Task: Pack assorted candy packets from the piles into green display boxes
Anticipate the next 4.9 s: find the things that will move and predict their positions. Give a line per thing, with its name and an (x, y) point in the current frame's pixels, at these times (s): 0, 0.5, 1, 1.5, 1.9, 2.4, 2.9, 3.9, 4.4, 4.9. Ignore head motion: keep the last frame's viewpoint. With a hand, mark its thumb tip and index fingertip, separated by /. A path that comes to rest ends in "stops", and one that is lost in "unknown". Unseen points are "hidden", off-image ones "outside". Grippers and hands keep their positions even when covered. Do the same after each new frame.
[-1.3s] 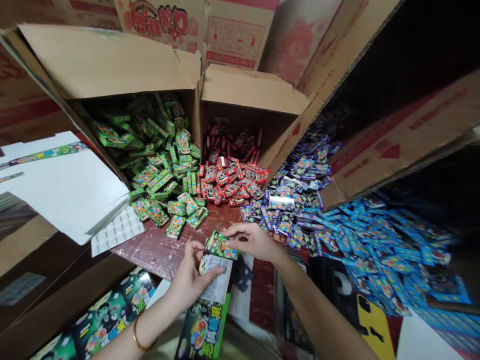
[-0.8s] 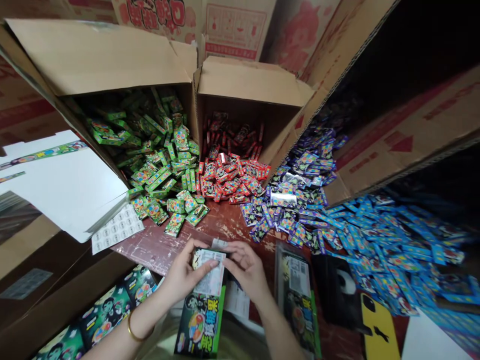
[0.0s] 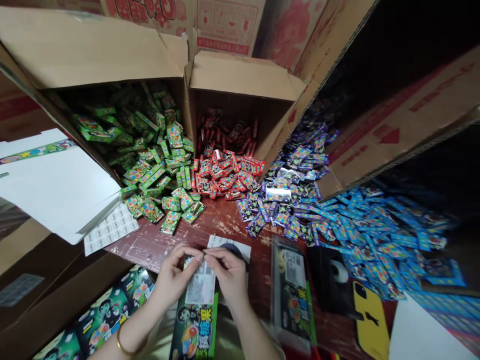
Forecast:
green display box: (197, 308) (198, 307) (200, 295) (203, 295) (204, 295) (204, 292) (211, 241) (221, 313) (219, 322) (220, 320)
left hand: (201, 255)/(199, 251) (207, 255)/(201, 249) (215, 242)/(212, 241) (217, 243)/(214, 242) (227, 251)/(218, 238) (239, 256)/(222, 227) (208, 233)/(199, 217) (228, 273)/(213, 248) (233, 270)/(230, 269) (234, 265)/(230, 269)
right hand: (209, 256)/(208, 253) (221, 253)/(219, 250) (239, 242)/(237, 247) (232, 237)/(233, 225) (227, 236)/(234, 218) (230, 242)/(232, 219) (251, 262)/(261, 239) (241, 270)/(257, 252) (242, 272)/(264, 252) (249, 271)/(255, 257)

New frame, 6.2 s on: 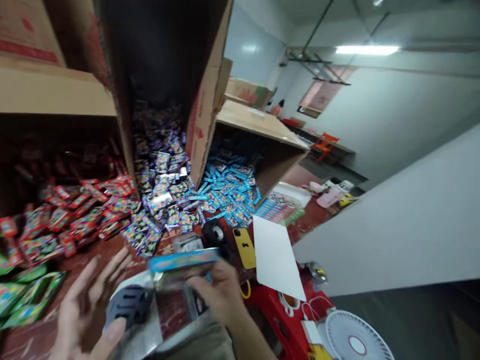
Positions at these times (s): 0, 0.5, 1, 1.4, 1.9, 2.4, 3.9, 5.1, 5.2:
green display box: (182, 272) (288, 202) hidden hidden hidden hidden hidden hidden hidden
green display box: (192, 262) (192, 262) (192, 262) (199, 278) (185, 291) (148, 346) (106, 340) outside (96, 352)
right hand: (201, 276)/(203, 262) (283, 209)/(281, 200) (209, 241)/(204, 239) (192, 254)/(203, 250) (187, 269)/(192, 273) (190, 272)/(185, 277) (141, 278)/(142, 264) (203, 203)/(204, 198) (205, 198)/(208, 195)

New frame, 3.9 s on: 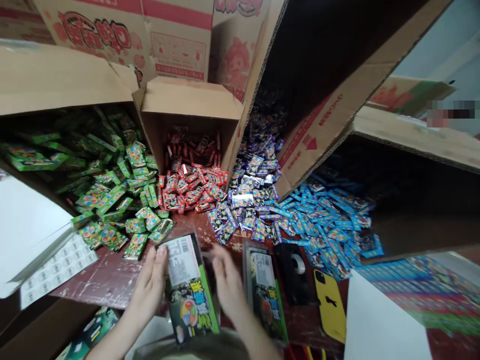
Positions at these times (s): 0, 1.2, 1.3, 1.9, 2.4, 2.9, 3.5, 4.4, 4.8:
green display box: (189, 288) (184, 295) (187, 292) (183, 308) (181, 312) (181, 314) (177, 325) (162, 321) (159, 323)
blue candy packet: hidden (284, 212) (282, 211) (239, 239) (240, 238) (236, 239) (211, 247) hidden hidden
purple candy packet: (226, 232) (226, 232) (226, 232) hidden hidden hidden hidden (242, 241) (239, 245)
right hand: (215, 258)/(216, 246) (282, 219)/(285, 213) (287, 214)/(292, 212) (250, 238)/(251, 233) (250, 244)/(252, 241) (248, 246)/(247, 240) (213, 243)/(208, 230) (233, 245)/(244, 230) (232, 259)/(240, 234)

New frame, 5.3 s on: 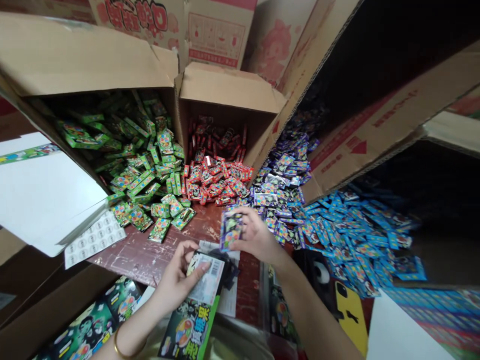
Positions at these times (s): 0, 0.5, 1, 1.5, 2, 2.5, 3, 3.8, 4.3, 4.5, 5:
green display box: (193, 308) (192, 301) (186, 288) (184, 297) (184, 304) (179, 309) (173, 300) (184, 305) (175, 310) stops
purple candy packet: (232, 230) (200, 253) hidden hidden hidden hidden hidden hidden hidden hidden hidden
red candy packet: hidden hidden (226, 196) (201, 248) (190, 238) hidden hidden hidden hidden hidden hidden
green candy packet: (183, 218) (183, 218) (183, 218) (183, 218) (183, 218) (183, 218) (194, 213) (203, 239) (190, 256) stops
left hand: (207, 264)/(196, 252) (199, 259)/(191, 249) (192, 254)/(182, 248) (192, 259)/(183, 249) (195, 263)/(184, 253) (189, 265)/(182, 260) (182, 258)/(170, 245) (199, 262)/(186, 243) (187, 262)/(181, 252) stops
right hand: (230, 247)/(231, 219) (209, 254)/(212, 249) (226, 200)/(223, 196) (200, 255)/(202, 250) (201, 235)/(197, 225) (185, 241)/(190, 241) (196, 212)/(196, 210) (206, 238)/(203, 231) (194, 274)/(200, 254) (194, 270)/(207, 254) (194, 269)/(205, 257)

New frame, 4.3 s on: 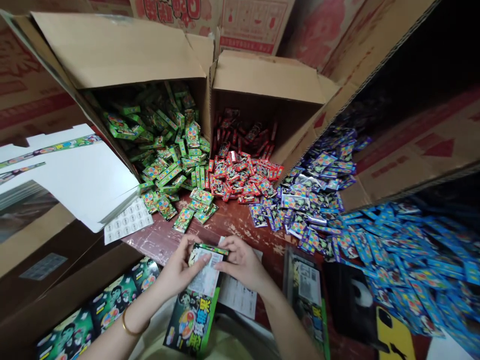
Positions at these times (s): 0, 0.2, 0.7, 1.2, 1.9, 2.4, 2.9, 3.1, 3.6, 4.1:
green display box: (195, 300) (194, 300) (195, 301) (192, 305) (191, 309) (195, 303) (201, 298) (201, 300) (200, 302) (201, 304)
left hand: (207, 255)/(201, 245) (205, 255)/(199, 244) (206, 257)/(200, 247) (198, 256)/(197, 250) (197, 246)/(198, 255) (210, 251)/(207, 250) (221, 249)/(217, 250) (221, 249)/(217, 250) (223, 262)/(213, 251) (225, 266)/(216, 247)
right hand: (215, 269)/(221, 249) (215, 265)/(228, 251) (214, 264)/(225, 253) (210, 254)/(209, 253) (210, 251)/(209, 253) (225, 250)/(223, 249) (234, 236)/(233, 233) (228, 236)/(229, 221) (222, 246)/(228, 226) (219, 251)/(220, 237)

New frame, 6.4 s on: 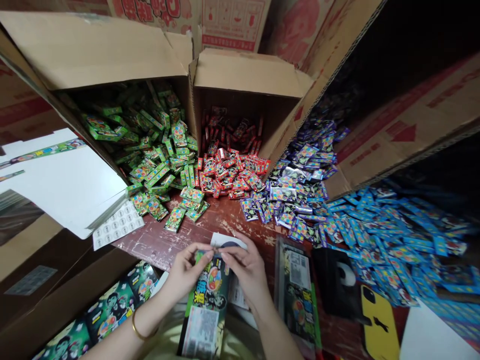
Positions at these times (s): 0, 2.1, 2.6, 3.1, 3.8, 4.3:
green display box: (207, 304) outside outside hidden hidden hidden
green display box: (298, 294) (298, 294) (298, 294) (298, 294) (307, 299) (270, 293)
right hand: (224, 251)/(234, 233) outside outside outside/(467, 307) (304, 264)/(313, 276) (294, 269)/(295, 270)

